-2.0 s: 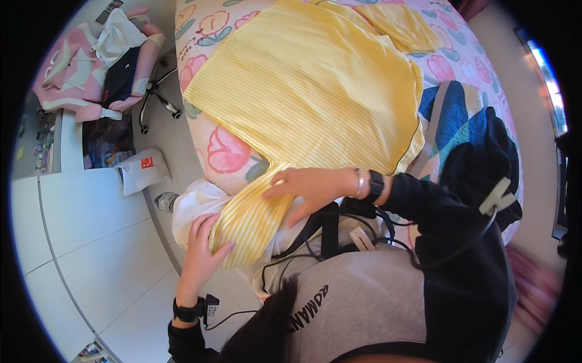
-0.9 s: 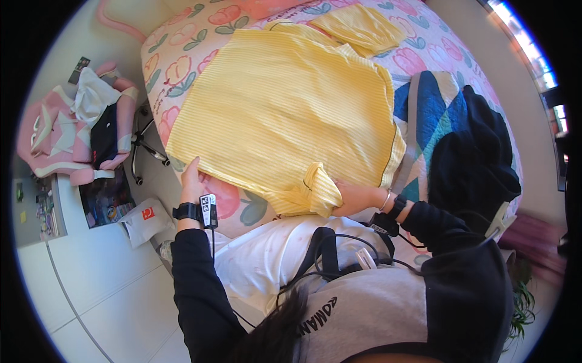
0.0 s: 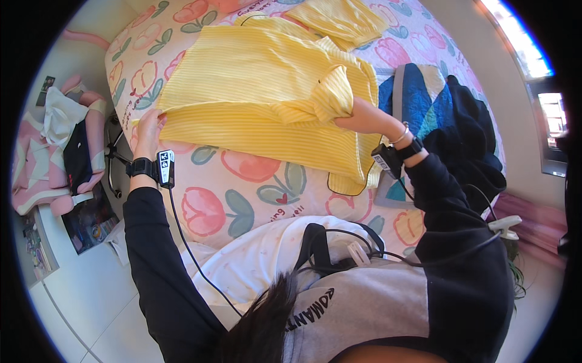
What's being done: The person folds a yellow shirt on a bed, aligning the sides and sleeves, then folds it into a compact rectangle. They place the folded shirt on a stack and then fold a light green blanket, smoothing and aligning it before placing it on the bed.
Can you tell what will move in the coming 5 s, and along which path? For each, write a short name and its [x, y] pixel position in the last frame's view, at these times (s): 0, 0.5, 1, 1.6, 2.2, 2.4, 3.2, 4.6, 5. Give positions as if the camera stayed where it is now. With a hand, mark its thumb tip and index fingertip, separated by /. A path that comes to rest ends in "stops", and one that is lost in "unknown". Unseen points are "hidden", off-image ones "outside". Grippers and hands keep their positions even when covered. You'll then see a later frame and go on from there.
yellow striped long-sleeved shirt: [273, 95] [264, 95] [266, 93] [254, 93] [267, 100] [268, 100] [260, 101] [272, 107] [273, 109]
left hand: [161, 109]/[160, 104] [169, 122]/[156, 115] [156, 125]/[150, 122] [153, 125]/[149, 125] [152, 129]/[147, 123] [151, 127]/[146, 120] [154, 129]/[145, 128] [318, 178]/[287, 152] [315, 174]/[281, 148]
right hand: [335, 121]/[330, 110] [350, 93]/[348, 97] [349, 152]/[350, 157] [353, 161]/[352, 168] [351, 183]/[354, 189] [346, 189]/[350, 194] [343, 190]/[351, 197] [386, 78]/[387, 78] [350, 1]/[349, 5]

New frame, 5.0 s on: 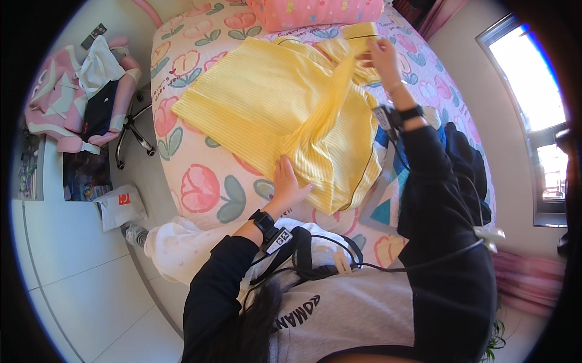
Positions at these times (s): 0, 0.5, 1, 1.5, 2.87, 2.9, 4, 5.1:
left hand: [310, 186]/[285, 156] [307, 192]/[286, 160] [309, 200]/[290, 163] unknown
right hand: [367, 39]/[366, 43] [309, 121]/[320, 123] [341, 119]/[352, 114] [326, 62]/[328, 63] [367, 63]/[371, 62] [369, 59]/[372, 59] [371, 52]/[373, 41] [349, 40]/[349, 38]

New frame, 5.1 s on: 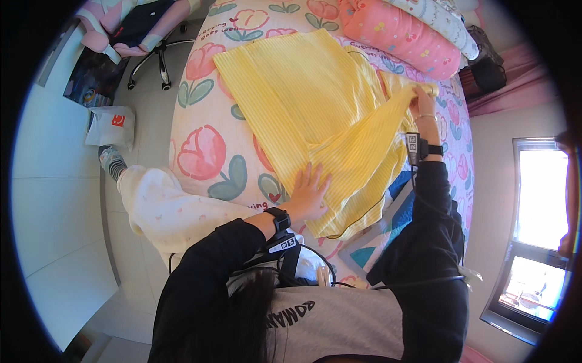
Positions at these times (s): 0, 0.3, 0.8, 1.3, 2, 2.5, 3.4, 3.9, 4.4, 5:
yellow striped long-sleeved shirt: [314, 127] [309, 124] [312, 102] [311, 102] [305, 110] [307, 121] [317, 122] stops
left hand: [325, 209]/[330, 176] [324, 223]/[330, 195] [327, 226]/[335, 199] [326, 231]/[332, 207] [325, 245]/[334, 227] [319, 245]/[328, 227] [265, 124]/[265, 126] [234, 68]/[235, 66] [226, 70]/[226, 63] [234, 65]/[230, 54]
right hand: [414, 87]/[415, 84] [334, 35]/[352, 32] [258, 80]/[264, 68] [249, 72]/[258, 67] [248, 64]/[249, 57] [303, 117]/[306, 106] [316, 220]/[320, 209] [318, 221]/[322, 213] [311, 226]/[311, 218] [310, 224]/[312, 208]

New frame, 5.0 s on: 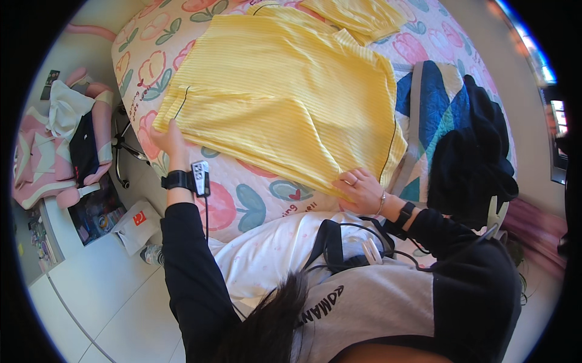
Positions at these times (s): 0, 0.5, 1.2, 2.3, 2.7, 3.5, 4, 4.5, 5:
yellow striped long-sleeved shirt: [284, 98] [280, 94] [276, 94] [272, 87] [267, 90] [264, 89] [280, 87] [288, 97] [286, 98]
left hand: [175, 115]/[164, 110] [282, 130]/[274, 105] [188, 102]/[176, 96] [185, 86]/[180, 84] [180, 96]/[170, 94] [183, 109]/[172, 111] [179, 117]/[169, 112] [299, 140]/[280, 107] unknown
right hand: [343, 195]/[334, 181] [294, 164]/[299, 130] [304, 167]/[304, 136] [310, 167]/[307, 138] [306, 161]/[300, 136] [219, 129]/[207, 102] [284, 175]/[282, 162] [366, 48]/[378, 48] [339, 57]/[336, 53]

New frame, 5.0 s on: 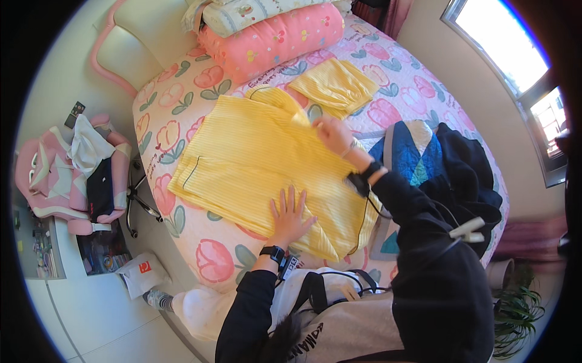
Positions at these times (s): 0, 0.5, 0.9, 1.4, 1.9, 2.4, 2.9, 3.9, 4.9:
yellow striped long-sleeved shirt: [277, 172] [267, 184] [265, 182] [282, 189] [281, 184] [283, 185] [278, 184] [275, 185] [254, 176]
right hand: [319, 134]/[317, 130] [274, 139]/[288, 140] [249, 127]/[252, 123] [309, 201]/[310, 193] [336, 214]/[330, 205] [309, 220]/[300, 198] [323, 179]/[319, 163] [352, 180]/[353, 168] [216, 124]/[218, 117]

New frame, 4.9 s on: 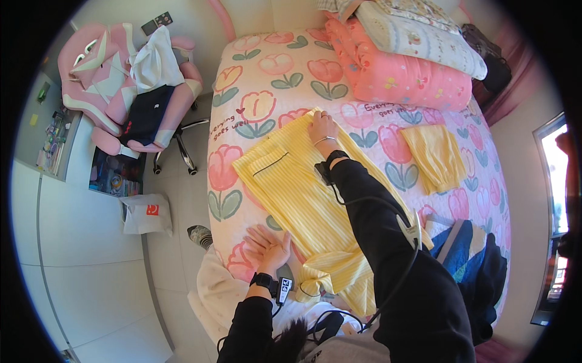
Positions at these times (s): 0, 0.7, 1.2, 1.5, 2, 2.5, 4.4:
yellow striped long-sleeved shirt: [323, 195] [331, 203] [347, 220] [352, 230] [356, 239] [359, 246] [348, 228]
left hand: [290, 233]/[257, 225] [285, 232]/[254, 225] [317, 292]/[312, 268] [311, 301]/[316, 294] [330, 304]/[327, 288] [312, 310]/[326, 301] [272, 305]/[277, 290]
right hand: [312, 123]/[317, 116] [327, 163]/[330, 151] [375, 206]/[373, 196] [368, 275]/[368, 259] [356, 289]/[358, 284] [359, 292]/[359, 289] [331, 305]/[320, 295]

